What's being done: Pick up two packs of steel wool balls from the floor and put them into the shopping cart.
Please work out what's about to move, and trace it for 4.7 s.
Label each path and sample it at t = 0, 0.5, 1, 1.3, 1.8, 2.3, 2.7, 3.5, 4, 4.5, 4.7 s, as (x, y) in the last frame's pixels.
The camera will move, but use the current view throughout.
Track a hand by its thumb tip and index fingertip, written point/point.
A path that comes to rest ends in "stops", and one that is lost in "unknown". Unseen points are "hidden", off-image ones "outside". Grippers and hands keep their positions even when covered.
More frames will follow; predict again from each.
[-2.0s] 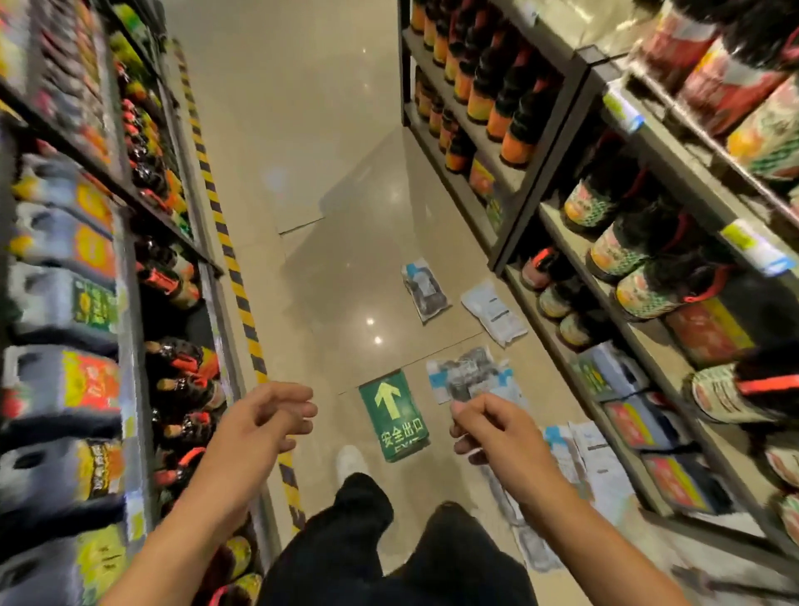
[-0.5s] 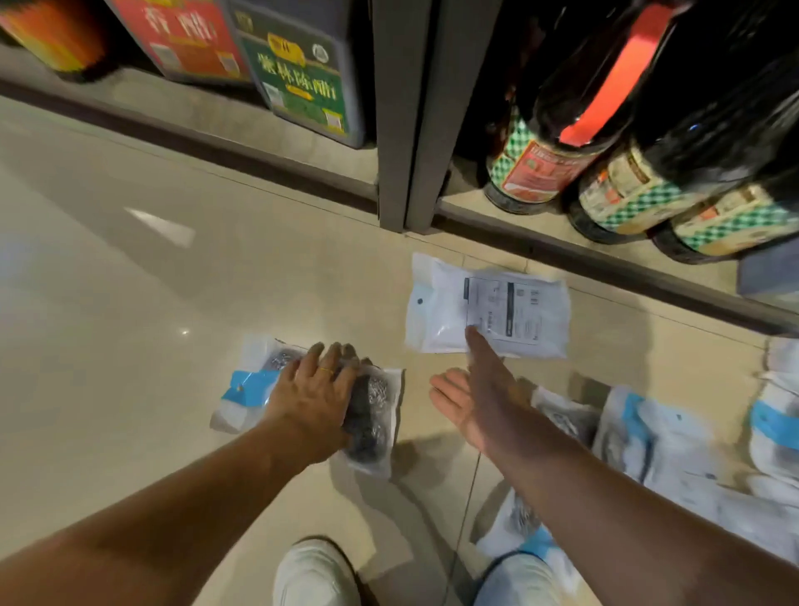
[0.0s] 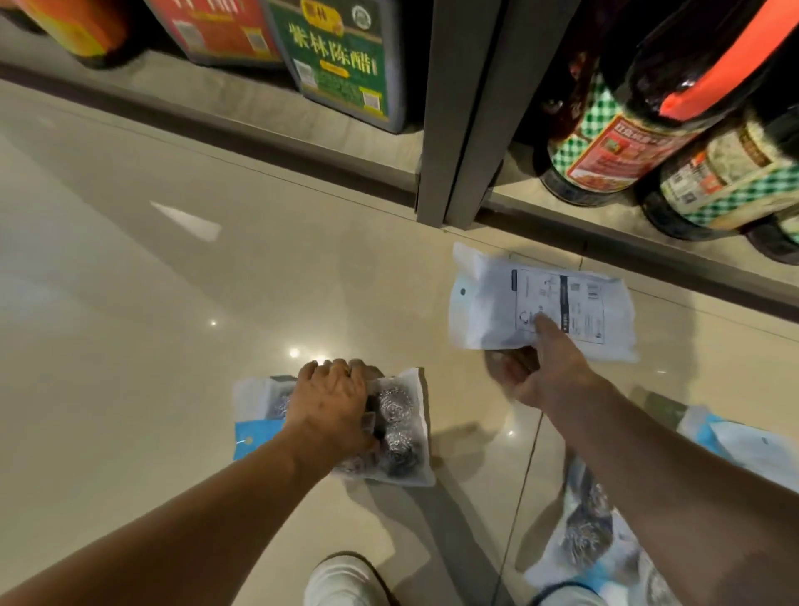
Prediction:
steel wool pack, clear front with blue label: (337, 425) outside hidden hidden hidden hidden hidden hidden hidden hidden hidden
steel wool pack, white printed back: (542, 306) (573, 553) hidden hidden hidden hidden hidden hidden hidden hidden hidden
left hand: (382, 439)/(360, 363) (285, 557)/(250, 584) unknown
right hand: (524, 309)/(518, 322) (631, 599)/(588, 501) unknown

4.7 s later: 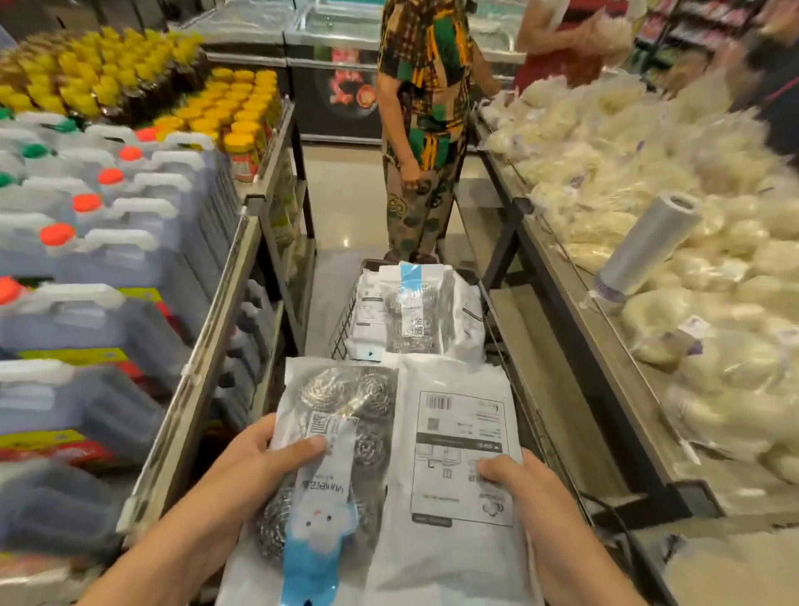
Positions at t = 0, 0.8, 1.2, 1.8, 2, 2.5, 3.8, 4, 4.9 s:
steel wool pack, clear front with blue label: (323, 481) (349, 428) (351, 436) (348, 409) stops
steel wool pack, white printed back: (452, 481) (450, 405) (426, 409) (445, 412) (484, 415) (485, 432) (482, 407) stops
left hand: (326, 442)/(325, 424) (351, 394)/(345, 385) (352, 401)/(330, 396) (389, 383)/(379, 351) (447, 376)/(438, 357) (464, 408)/(461, 382) outside outside unknown
right hand: (478, 469)/(471, 447) (463, 386)/(457, 372) (435, 388)/(433, 374) (460, 396)/(458, 386) (497, 399)/(496, 394) (493, 401)/(497, 407) (458, 502)/(448, 500) (400, 579)/(387, 580) unknown

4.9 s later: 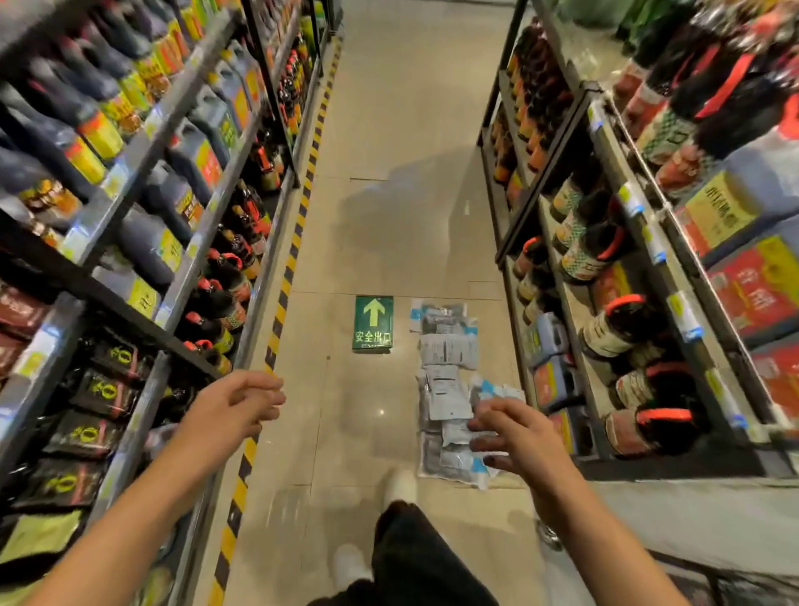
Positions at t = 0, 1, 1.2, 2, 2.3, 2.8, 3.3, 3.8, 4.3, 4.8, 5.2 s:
steel wool pack, clear front with blue label: (494, 396) (494, 396) (494, 396) (485, 406) (481, 415) (475, 371) (494, 279) (533, 247) (559, 325) (652, 537) outside
steel wool pack, white printed back: (447, 397) (447, 397) (447, 397) (443, 399) (440, 399) (449, 403) (465, 361) (474, 341) (494, 451) outside outside
left hand: (269, 393)/(281, 387) (463, 213)/(469, 213) (476, 242)/(481, 244) (485, 395)/(497, 406) (473, 408)/(499, 421) (476, 376)/(488, 371) (502, 278)/(511, 289) (543, 234)/(567, 248) (583, 314)/(617, 341) (715, 538)/(744, 567) outside
right hand: (479, 413)/(472, 413) (495, 272)/(491, 272) (488, 291)/(485, 287) (449, 386)/(438, 392) (448, 389)/(441, 396) (453, 387)/(451, 396) (476, 344)/(481, 355) (510, 322)/(508, 342) (514, 449)/(532, 452) outside outside

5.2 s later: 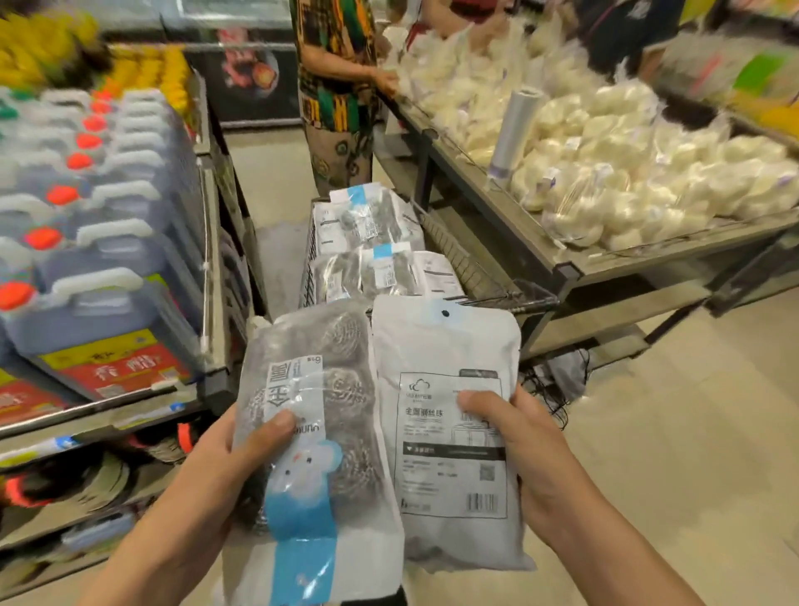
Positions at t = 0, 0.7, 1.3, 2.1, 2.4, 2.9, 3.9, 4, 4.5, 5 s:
steel wool pack, clear front with blue label: (312, 450) (337, 262) (333, 261) (341, 297) (342, 283) stops
steel wool pack, white printed back: (449, 431) (427, 253) (406, 244) (394, 272) stops
left hand: (295, 420)/(309, 397) (328, 229)/(328, 227) (334, 238)/(322, 242) (336, 280)/(312, 274) (346, 265)/(336, 259) (319, 255)/(320, 251) outside outside outside outside
right hand: (459, 400)/(462, 382) (430, 230)/(424, 229) (407, 229)/(406, 226) (394, 258)/(407, 256) (398, 255)/(415, 252) (406, 233)/(405, 235) (358, 507)/(362, 513) outside outside outside

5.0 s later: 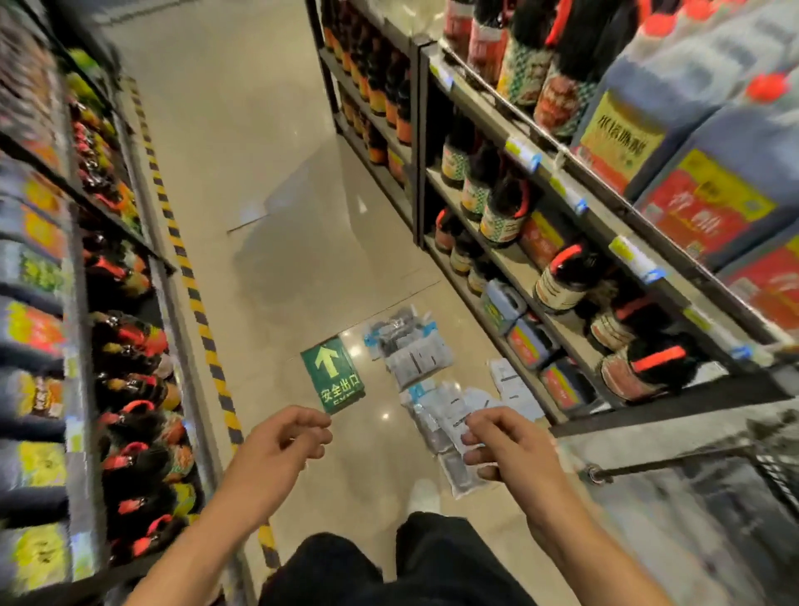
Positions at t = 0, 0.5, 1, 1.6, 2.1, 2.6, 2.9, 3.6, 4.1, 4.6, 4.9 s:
steel wool pack, white printed back: (459, 410) (459, 410) (459, 410) (460, 423) (436, 412) (443, 368) (435, 331) (517, 330) outside outside outside
steel wool pack, clear front with blue label: (427, 419) (427, 419) (427, 419) (425, 419) (417, 443) (456, 430) (452, 403) (533, 500) outside outside outside
left hand: (314, 436)/(331, 428) (371, 316)/(382, 315) (433, 379)/(436, 383) (448, 419)/(468, 407) (436, 414)/(439, 408) (434, 367)/(451, 358) (426, 316)/(449, 311) (511, 306)/(561, 300) outside outside outside
right hand: (471, 419)/(464, 425) (448, 350)/(441, 349) (430, 403)/(429, 404) (437, 422)/(425, 431) (433, 445)/(434, 465) (471, 432)/(485, 449) (487, 390)/(505, 399) (630, 505)/(672, 526) outside outside unknown

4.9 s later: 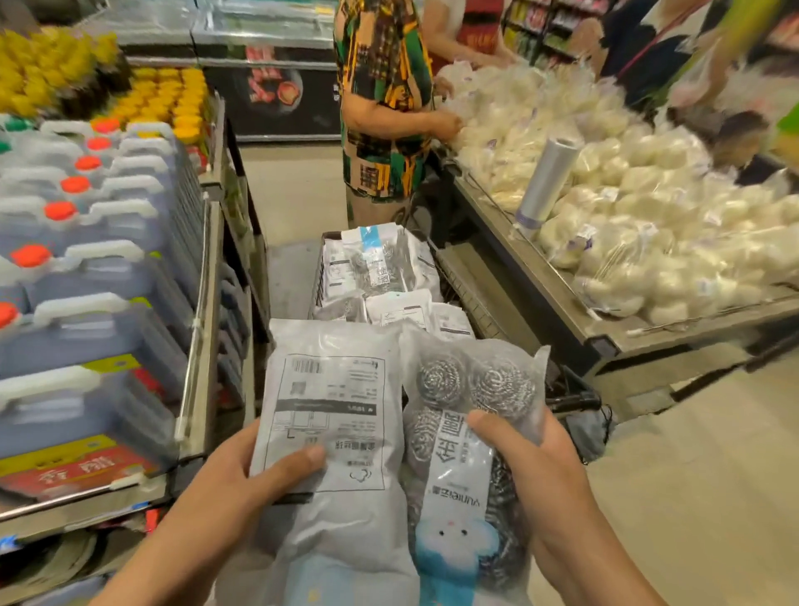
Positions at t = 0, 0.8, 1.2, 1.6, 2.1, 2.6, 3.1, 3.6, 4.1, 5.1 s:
steel wool pack, white printed back: (327, 460) (399, 292) (406, 321) (409, 323) (405, 324) (399, 325) (399, 325) (399, 325) hidden hidden
steel wool pack, clear front with blue label: (464, 469) (471, 304) (467, 332) (461, 340) (458, 338) (455, 330) (455, 330) (455, 330) hidden hidden
left hand: (342, 457)/(331, 423) (401, 294)/(393, 284) (402, 319)/(395, 313) (404, 318)/(381, 313) (401, 318)/(375, 313) (361, 327)/(366, 318) (324, 358)/(327, 348) outside outside unknown
right hand: (465, 417)/(478, 388) (466, 273)/(466, 268) (463, 305)/(466, 305) (452, 310)/(475, 303) (454, 325)/(472, 320) (438, 303)/(435, 307) (429, 316)/(423, 321) (377, 431)/(375, 443) outside unknown

